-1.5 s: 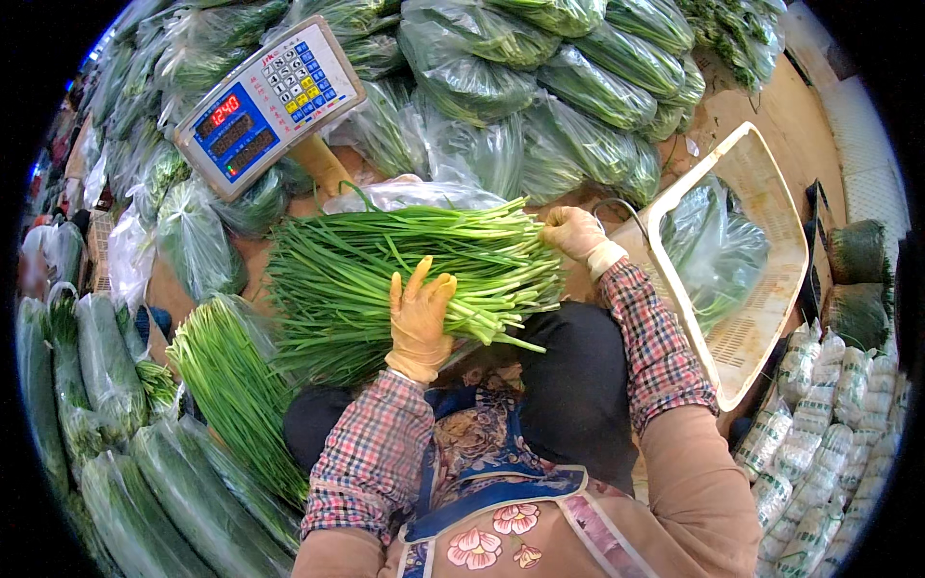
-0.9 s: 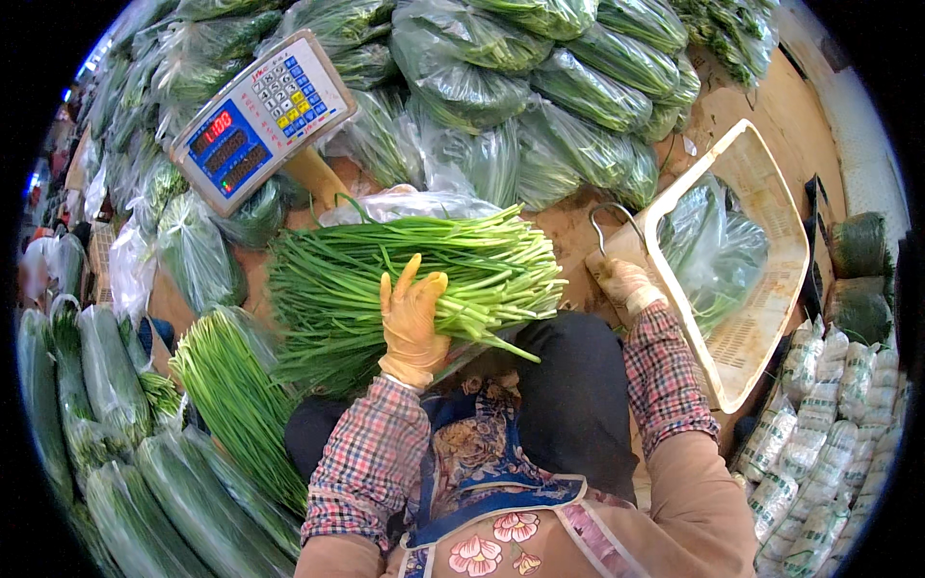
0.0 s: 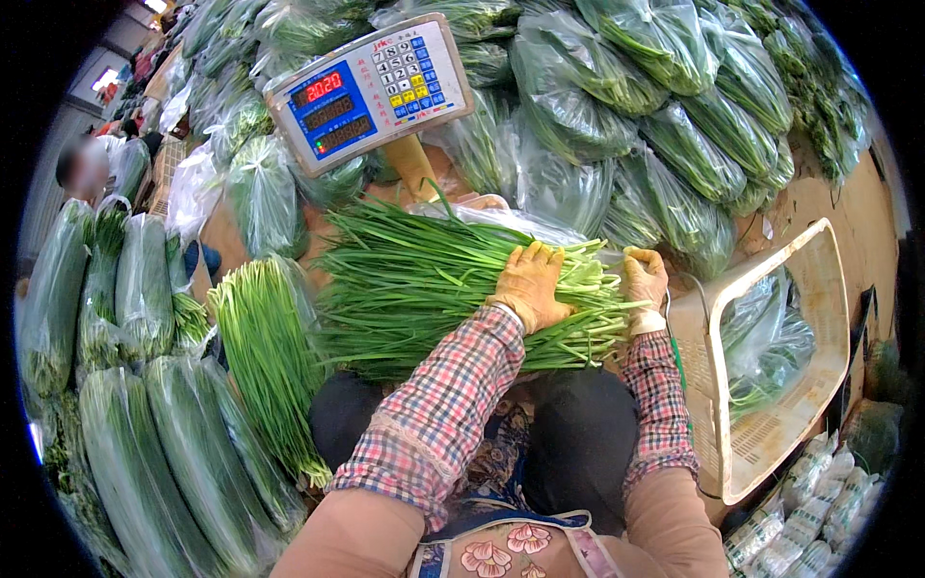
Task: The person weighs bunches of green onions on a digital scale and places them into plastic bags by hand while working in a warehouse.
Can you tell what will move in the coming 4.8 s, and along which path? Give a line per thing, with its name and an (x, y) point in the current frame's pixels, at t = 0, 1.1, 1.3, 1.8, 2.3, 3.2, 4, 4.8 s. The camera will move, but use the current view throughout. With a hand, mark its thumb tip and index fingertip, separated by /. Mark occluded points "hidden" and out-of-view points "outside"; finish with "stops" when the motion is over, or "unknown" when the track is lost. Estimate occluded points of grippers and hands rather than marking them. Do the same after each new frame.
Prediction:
large bunch of green onions: (470, 292) (442, 292) (439, 288) (440, 291) (447, 295) (459, 282) stops
left hand: (570, 308)/(557, 249) (516, 389)/(506, 327) (512, 389)/(509, 334) (505, 388)/(511, 326) (519, 390)/(507, 322) (498, 392)/(490, 374) (451, 354)/(454, 355) (434, 343)/(445, 347)
right hand: (623, 257)/(626, 253) (467, 285)/(446, 277) (448, 279)/(433, 273) (434, 253)/(439, 243) (468, 185)/(470, 180) (446, 390)/(436, 384) (423, 344)/(420, 331) (418, 328)/(424, 326)

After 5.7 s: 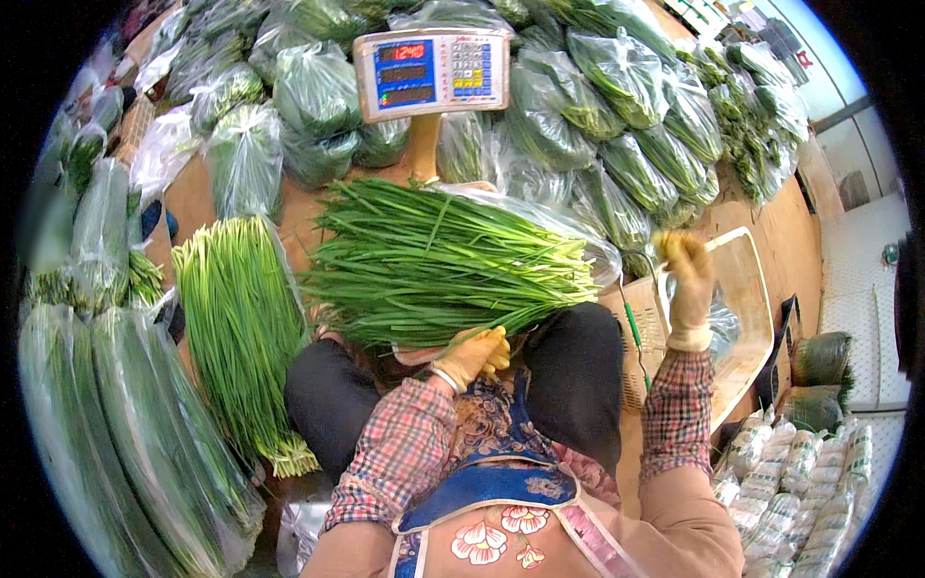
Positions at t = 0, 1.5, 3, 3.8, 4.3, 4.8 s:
large bunch of green onions: (448, 263) (453, 257) (467, 262) (494, 277) (477, 295) (439, 241)
clear plastic bag: (542, 224) (575, 229) (615, 247) (567, 259) (539, 253) (542, 270)
left hand: (501, 329)/(500, 340) (510, 292)/(532, 248) (546, 314)/(535, 275) (452, 203)/(442, 204) (387, 250)/(392, 261) (282, 187)/(277, 179)
right hand: (653, 264)/(652, 254) (633, 248)/(628, 246) (684, 234)/(675, 238) (683, 312)/(685, 296) (667, 274)/(659, 271) (702, 220)/(699, 212)

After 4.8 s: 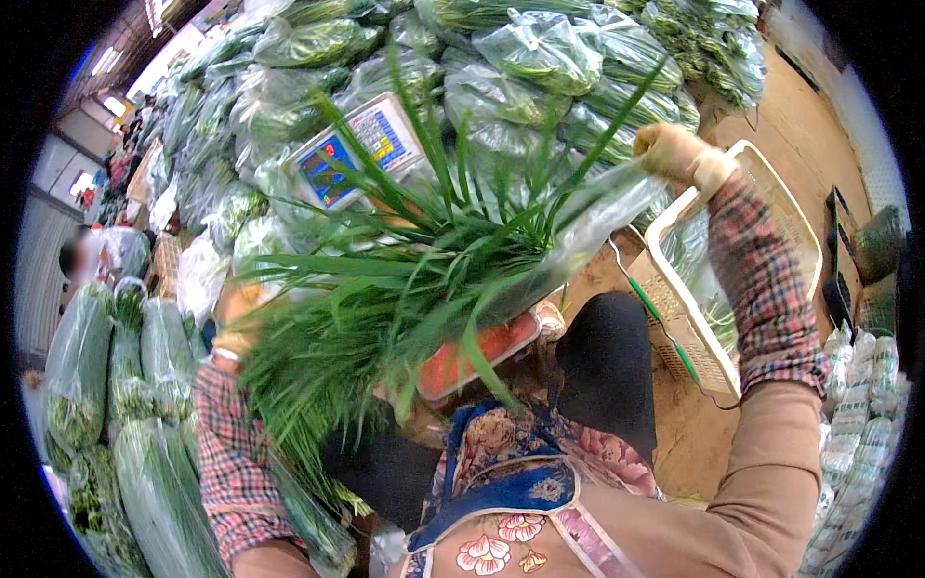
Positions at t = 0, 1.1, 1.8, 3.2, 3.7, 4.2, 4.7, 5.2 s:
large bunch of green onions: (405, 296) (429, 320) (417, 343) (400, 303) (412, 302) stops
clear plastic bag: (499, 289) (418, 321) (408, 331) (408, 305) (385, 310) stops
small bunch of green onions: hidden hidden hidden hidden hidden hidden (294, 391) (277, 406)
left hand: (271, 304)/(269, 297) (277, 360)/(278, 358) (254, 393)/(257, 362) (246, 422)/(252, 420) (309, 359)/(277, 373) (304, 327)/(265, 343) (279, 340)/(267, 351) (251, 387)/(236, 386)
right hand: (645, 167)/(641, 159) (547, 198)/(530, 178) (467, 250)/(469, 234) (446, 317)/(431, 303) (409, 406)/(398, 397) (445, 407)/(440, 406) (441, 402)/(440, 397) (283, 384)/(288, 359)

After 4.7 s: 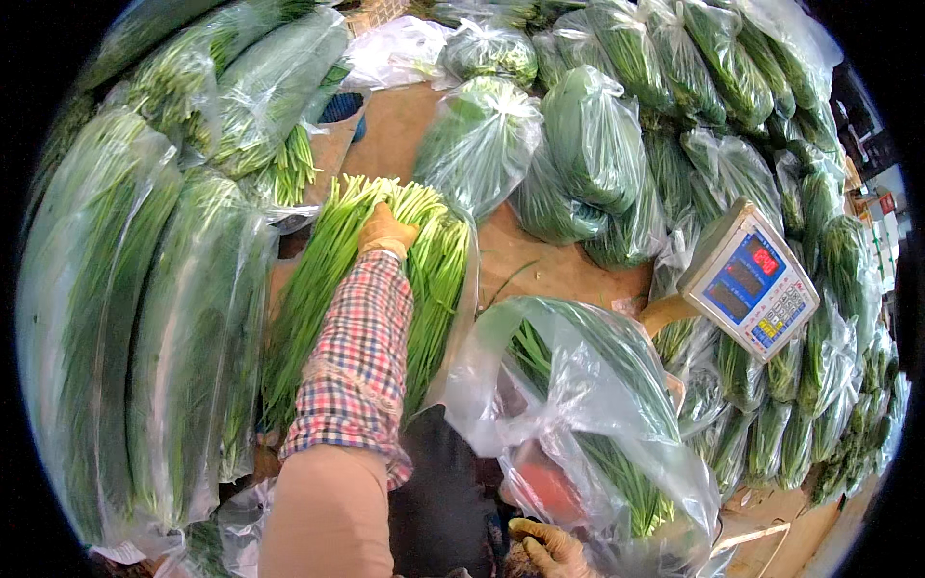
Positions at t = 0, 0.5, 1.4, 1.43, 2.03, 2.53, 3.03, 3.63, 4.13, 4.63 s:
small bunch of green onions: (361, 289) (336, 316) (314, 371) (316, 375) hidden (264, 544) (268, 567) (323, 559) (576, 510) (573, 493)
left hand: (413, 226)/(384, 214) (332, 260)/(312, 226) (412, 422)/(412, 385) (413, 404)/(412, 368) (362, 395)/(385, 366) (298, 518)/(408, 525) (234, 544)/(324, 554) outside/(422, 541) (556, 532)/(580, 528) (538, 505)/(562, 506)
right hand: (527, 541)/(522, 525) (395, 349)/(423, 303) (285, 341)/(297, 306) (273, 358)/(281, 323) unknown

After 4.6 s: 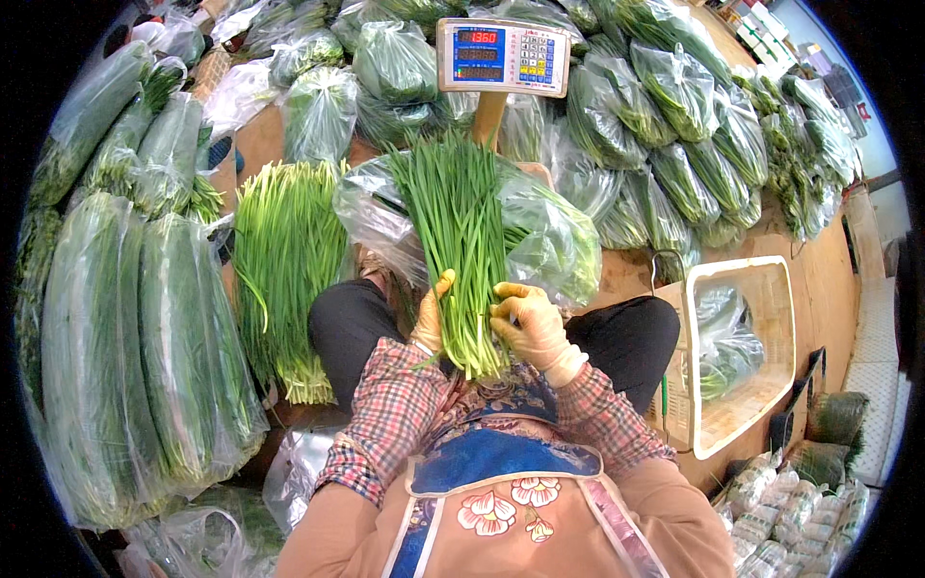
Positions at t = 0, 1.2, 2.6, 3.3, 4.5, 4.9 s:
large bunch of green onions: (528, 234) (528, 234) (528, 234) (528, 234) (511, 206) (495, 229)
clear plastic bag: (517, 231) (517, 231) (482, 203) (472, 219) (535, 215) (504, 246)
small bunch of green onions: (460, 246) (468, 244) (265, 196) (457, 221) hidden hidden
left hand: (446, 274)/(474, 274) (441, 262)/(499, 267) (376, 153)/(371, 141) (322, 170)/(301, 157) (530, 303)/(541, 283) (458, 290)/(457, 300)
right hand: (502, 318)/(503, 301) (682, 294)/(684, 277) (402, 232)/(398, 179) (548, 244)/(551, 198) (536, 282)/(483, 252) (561, 293)/(556, 295)

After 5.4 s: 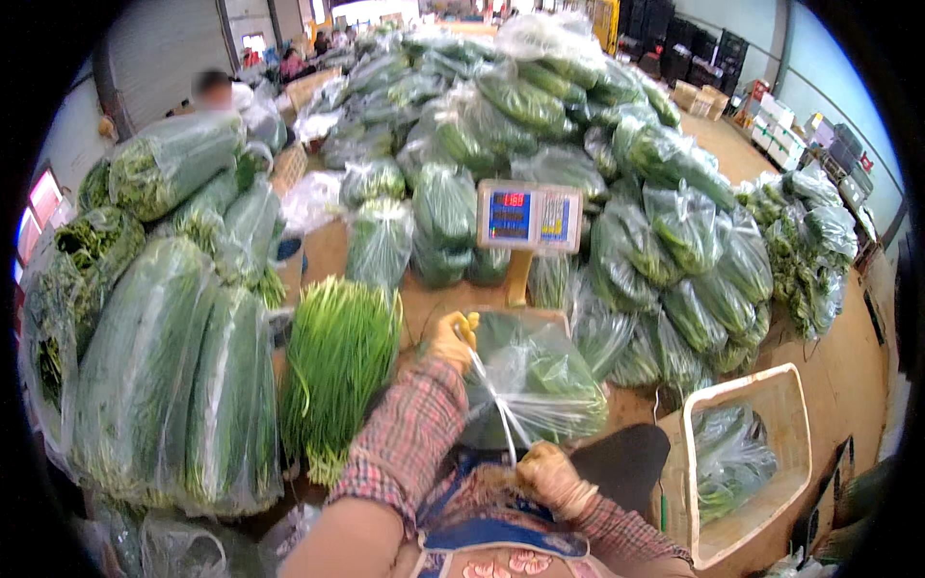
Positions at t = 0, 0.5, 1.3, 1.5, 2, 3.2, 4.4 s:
large bunch of green onions: (523, 383) (552, 370) (545, 389) (544, 393) (799, 422) (734, 454) hidden
clear plastic bag: (523, 383) (549, 373) (533, 392) (537, 391) (797, 414) (733, 451) hidden
clear plastic bag: hidden hidden hidden hidden hidden (335, 513) (345, 531)
left hand: (474, 312)/(486, 313) (516, 403)/(528, 397) (449, 354)/(463, 362) (425, 353)/(441, 349) (421, 349)/(436, 345) (378, 532)/(375, 536) (362, 551)/(338, 555)
right hand: (522, 472)/(528, 470) (514, 392)/(512, 365) (500, 409)/(508, 392) (542, 360)/(538, 360) (828, 447)/(830, 442) (755, 445)/(763, 442) (734, 453)/(738, 450)

